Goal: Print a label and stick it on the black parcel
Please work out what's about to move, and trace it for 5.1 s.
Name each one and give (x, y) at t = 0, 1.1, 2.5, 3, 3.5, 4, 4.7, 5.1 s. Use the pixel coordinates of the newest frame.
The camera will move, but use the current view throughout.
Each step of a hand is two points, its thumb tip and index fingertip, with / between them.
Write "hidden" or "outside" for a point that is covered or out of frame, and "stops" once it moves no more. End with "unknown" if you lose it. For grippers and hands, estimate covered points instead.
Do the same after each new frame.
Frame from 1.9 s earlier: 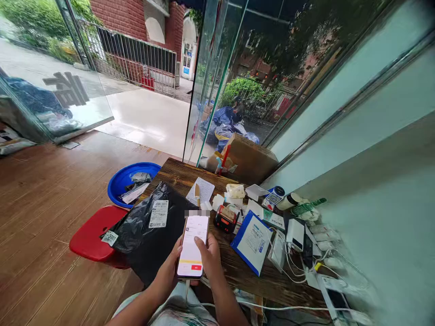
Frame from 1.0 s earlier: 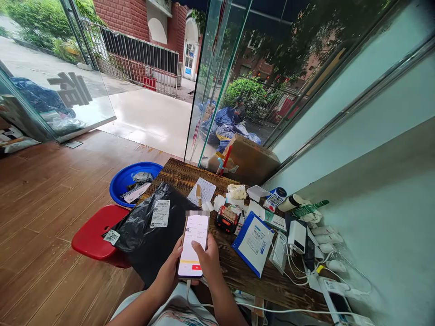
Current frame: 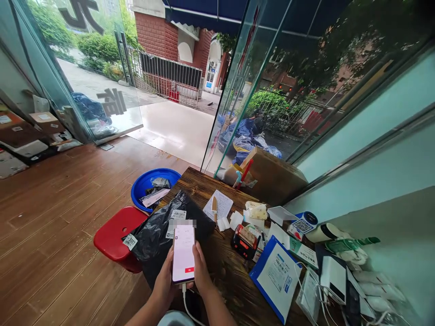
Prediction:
smartphone with white charging cable: (184, 252) (177, 240) (209, 264) (219, 280) stops
left hand: (179, 250)/(179, 242) (170, 241)/(176, 234) (201, 260)/(203, 249) (212, 272)/(213, 258) (215, 277)/(215, 262) (219, 278)/(216, 260) (215, 276)/(213, 258) (212, 273)/(213, 258)
right hand: (195, 245)/(187, 240) (175, 256)/(177, 233) (209, 259)/(211, 249) (228, 274)/(220, 264) (232, 275)/(224, 263) (225, 283)/(222, 264) (230, 280)/(222, 269) (230, 279)/(221, 264)

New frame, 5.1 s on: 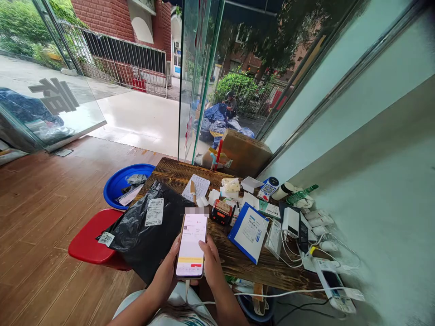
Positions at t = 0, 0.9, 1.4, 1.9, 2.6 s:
left hand: (181, 239)/(187, 229) (181, 258)/(186, 229) (181, 257)/(186, 231) (181, 256)/(185, 229) (180, 252)/(182, 230)
right hand: (198, 239)/(193, 231) (188, 253)/(192, 233) (194, 256)/(192, 232) (200, 255)/(191, 232) (194, 265)/(191, 232)

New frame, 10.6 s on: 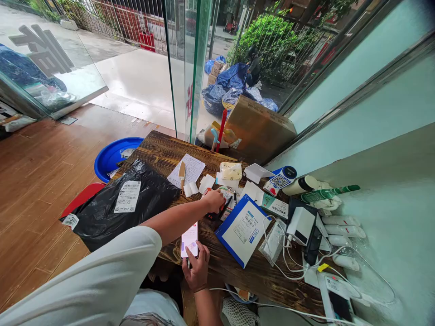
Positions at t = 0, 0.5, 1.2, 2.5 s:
left hand: (219, 210)/(219, 204) (219, 210)/(219, 204) (220, 210)/(219, 204) (214, 200)/(210, 200)
right hand: (188, 258)/(185, 248) (189, 256)/(188, 245) (191, 246)/(197, 231) (191, 245)/(194, 230)

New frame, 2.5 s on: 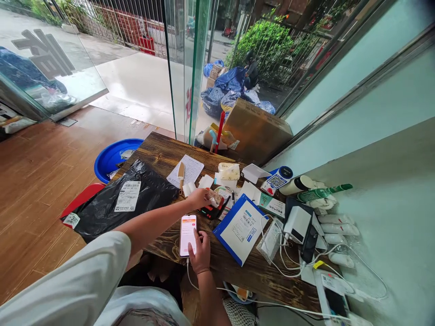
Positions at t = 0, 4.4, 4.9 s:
small white printed number label: (215, 197) (62, 272) (59, 272)
left hand: (213, 200)/(209, 200) (53, 281)/(47, 277) (43, 287)/(40, 279)

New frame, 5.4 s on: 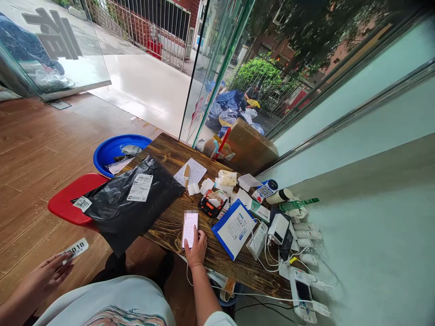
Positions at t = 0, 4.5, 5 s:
small white printed number label: (76, 249) hidden (67, 221)
right hand: (186, 238)/(195, 225) (186, 231)/(191, 222) (158, 236)/(162, 224)

